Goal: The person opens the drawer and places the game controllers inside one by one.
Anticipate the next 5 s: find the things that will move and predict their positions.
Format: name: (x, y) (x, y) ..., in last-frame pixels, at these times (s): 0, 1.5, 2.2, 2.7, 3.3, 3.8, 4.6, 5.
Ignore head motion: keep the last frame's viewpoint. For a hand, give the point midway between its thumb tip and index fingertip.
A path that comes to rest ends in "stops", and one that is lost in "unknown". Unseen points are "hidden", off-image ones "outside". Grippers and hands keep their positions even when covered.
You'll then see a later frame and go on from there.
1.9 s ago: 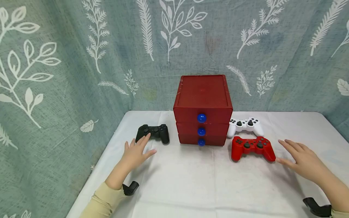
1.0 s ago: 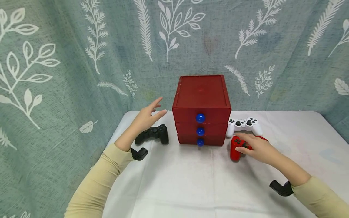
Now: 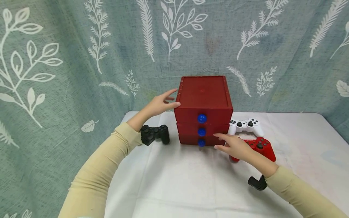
red drawer with blue knob: (202, 141) (201, 140) (202, 141) (201, 142) (202, 147) (202, 153) (202, 160) (202, 164)
right hand: (208, 141) (194, 143) (193, 144) (192, 146) (192, 152) (192, 157) (192, 165) (192, 169)

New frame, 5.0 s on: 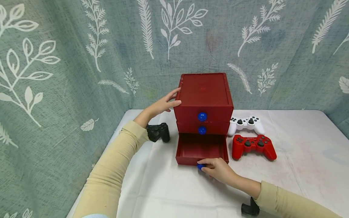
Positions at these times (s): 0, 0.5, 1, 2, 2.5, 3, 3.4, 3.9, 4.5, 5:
right hand: (192, 167) (193, 172) (197, 171) (229, 135) (245, 131) (249, 136) (249, 138) (249, 145) (250, 145) (253, 140)

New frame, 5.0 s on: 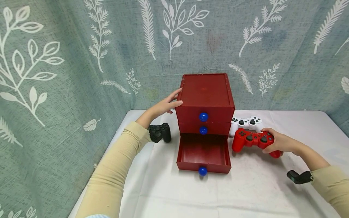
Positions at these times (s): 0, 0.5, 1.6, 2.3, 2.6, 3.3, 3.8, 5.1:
red game controller: (256, 139) (257, 139) (231, 144) (214, 146) (210, 145) (201, 148) (198, 151) (199, 154)
right hand: (254, 140) (255, 140) (228, 144) (214, 145) (210, 145) (203, 147) (199, 148) (204, 151)

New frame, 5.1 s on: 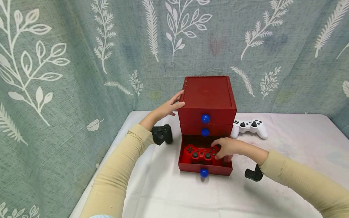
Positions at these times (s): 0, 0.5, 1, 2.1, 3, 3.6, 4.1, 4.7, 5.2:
red drawer with blue knob: (204, 168) (204, 168) (204, 168) (205, 168) (206, 162) (205, 155) (205, 148) (206, 143) (206, 140)
right hand: (206, 152) (205, 159) (201, 175) (195, 174) (196, 166) (196, 159) (195, 152) (196, 146) (196, 143)

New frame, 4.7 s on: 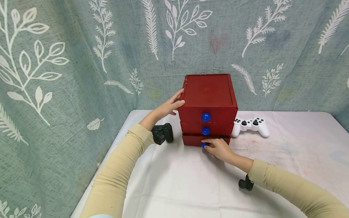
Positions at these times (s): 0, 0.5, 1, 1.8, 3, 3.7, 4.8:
red drawer with blue knob: (206, 129) (206, 129) (206, 129) (206, 129) (206, 130) (206, 138) (205, 151)
right hand: (196, 145) (197, 142) (197, 141) (199, 135) (197, 133) (197, 142) (196, 157)

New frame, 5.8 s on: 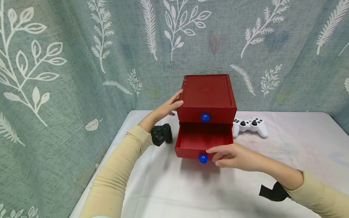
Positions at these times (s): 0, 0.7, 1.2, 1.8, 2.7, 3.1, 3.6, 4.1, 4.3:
right hand: (205, 158) (225, 124) (236, 111) (244, 109) (247, 117) (247, 119) (245, 123) (244, 131) (245, 132)

